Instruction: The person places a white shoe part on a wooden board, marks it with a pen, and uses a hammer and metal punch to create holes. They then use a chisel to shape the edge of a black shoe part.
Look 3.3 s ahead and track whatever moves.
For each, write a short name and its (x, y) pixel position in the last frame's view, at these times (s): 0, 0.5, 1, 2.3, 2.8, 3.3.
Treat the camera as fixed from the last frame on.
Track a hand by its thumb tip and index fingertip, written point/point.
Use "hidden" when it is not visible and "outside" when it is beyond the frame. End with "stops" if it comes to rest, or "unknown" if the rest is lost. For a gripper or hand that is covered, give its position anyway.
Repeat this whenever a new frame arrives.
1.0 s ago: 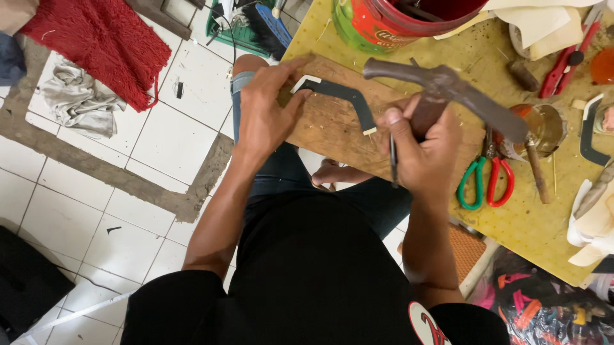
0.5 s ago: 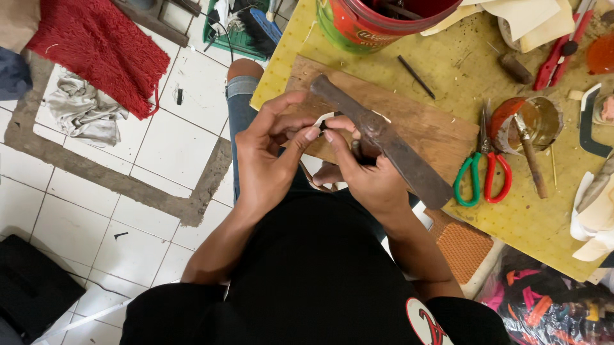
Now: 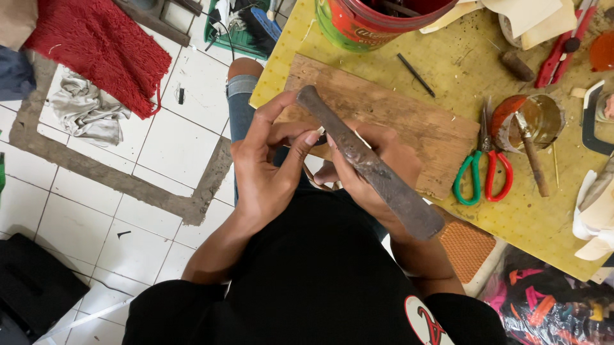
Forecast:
hammer with dark wooden handle: (365, 161) (445, 107) (423, 135) (531, 84) (446, 74) (438, 76)
curved black shoe part with white tips: (321, 135) (317, 88) (306, 82) (315, 79) stops
thin metal punch: hidden hidden hidden (397, 123) (349, 125) (365, 162)
left hand: (315, 134)/(293, 93) (253, 97)/(257, 80) (281, 113)/(270, 95) (379, 129)/(391, 117) (341, 126)/(359, 134) (363, 159)/(380, 164)
right hand: (330, 131)/(342, 148) (385, 120)/(406, 124) (398, 133)/(409, 139) (422, 122)/(439, 116) (399, 115)/(412, 86) (497, 67)/(508, 52)

